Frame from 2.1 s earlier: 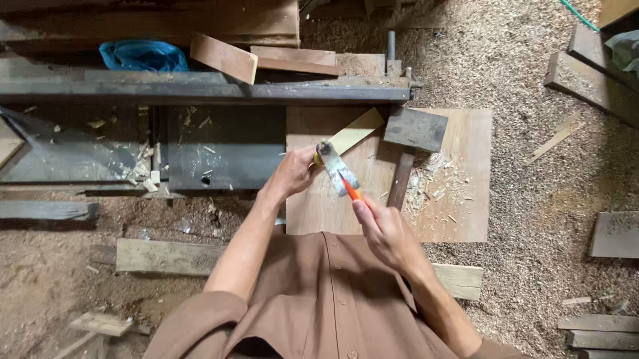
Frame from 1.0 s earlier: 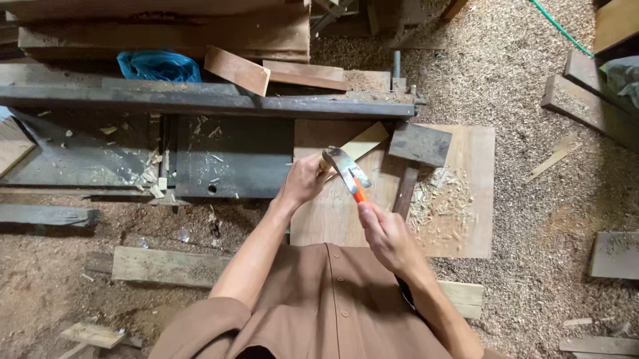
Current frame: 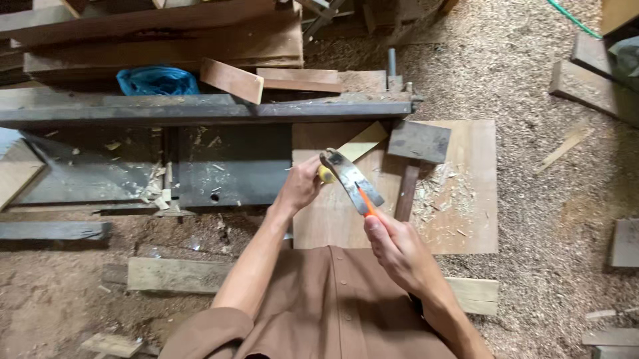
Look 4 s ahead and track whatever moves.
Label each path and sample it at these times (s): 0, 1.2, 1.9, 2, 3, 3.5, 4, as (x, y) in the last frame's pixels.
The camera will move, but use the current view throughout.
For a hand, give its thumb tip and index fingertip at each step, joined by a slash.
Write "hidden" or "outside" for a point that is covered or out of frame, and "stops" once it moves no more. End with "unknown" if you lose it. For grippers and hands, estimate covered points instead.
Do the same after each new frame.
claw hammer with orange handle: (367, 205) (355, 191) (343, 192) (352, 195) (346, 190) (360, 201) (365, 204)
chisel with yellow handle: (324, 174) (308, 161) (314, 163) (314, 164) (320, 166) stops
left hand: (327, 177)/(329, 161) (324, 164)/(319, 158) (323, 164)/(323, 159) (325, 163)/(322, 160) (328, 169)/(325, 161) (327, 167)/(325, 160) (332, 171)/(325, 164)
right hand: (368, 221)/(364, 239) (357, 199)/(360, 222) (352, 202)/(353, 224) (354, 205)/(354, 227) (356, 201)/(359, 221) (362, 211)/(363, 234) (365, 214)/(366, 235)

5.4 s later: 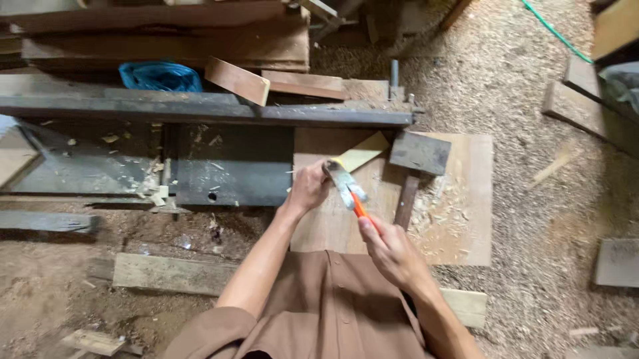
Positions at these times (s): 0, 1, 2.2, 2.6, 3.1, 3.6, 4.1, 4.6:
claw hammer with orange handle: (358, 206) (378, 218) (363, 214) (372, 226) (342, 218) (344, 221) (373, 227) (365, 219)
chisel with yellow handle: (332, 166) (333, 176) (318, 169) (317, 172) (319, 179) (318, 175) (312, 169) (316, 179)
left hand: (328, 173)/(336, 164) (338, 182)/(335, 175) (331, 184)/(326, 178) (328, 182)/(328, 170) (321, 190)/(325, 186) (320, 184)/(323, 181) (321, 177)/(322, 172) (323, 177)/(327, 172)
right hand: (361, 214)/(365, 235) (374, 226)/(371, 245) (365, 228)/(356, 240) (369, 234)/(357, 246) (347, 235)/(348, 241) (350, 230)/(354, 243) (375, 240)/(368, 255) (362, 225)/(360, 246)

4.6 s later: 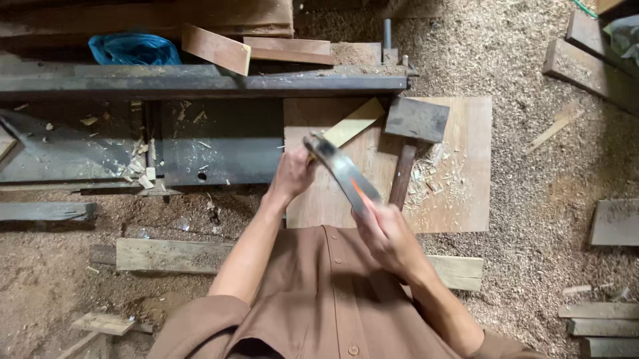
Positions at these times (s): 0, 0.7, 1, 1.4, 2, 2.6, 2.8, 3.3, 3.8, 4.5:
claw hammer with orange handle: (359, 194) (358, 192) (363, 185) (361, 183) (366, 187) (353, 185) (337, 175) (339, 175) (349, 170) (343, 174)
chisel with yellow handle: (310, 155) (310, 151) (316, 148) (318, 151) (306, 136) (306, 143) (306, 145) (305, 148) stops
right hand: (356, 201)/(355, 222) (365, 205)/(365, 228) (366, 199)/(364, 221) (363, 193)/(362, 216) (375, 203)/(377, 230) (359, 197)/(356, 209) (344, 189)/(349, 196) (349, 183)/(355, 197) (358, 185)/(361, 208) (353, 190)/(359, 212)

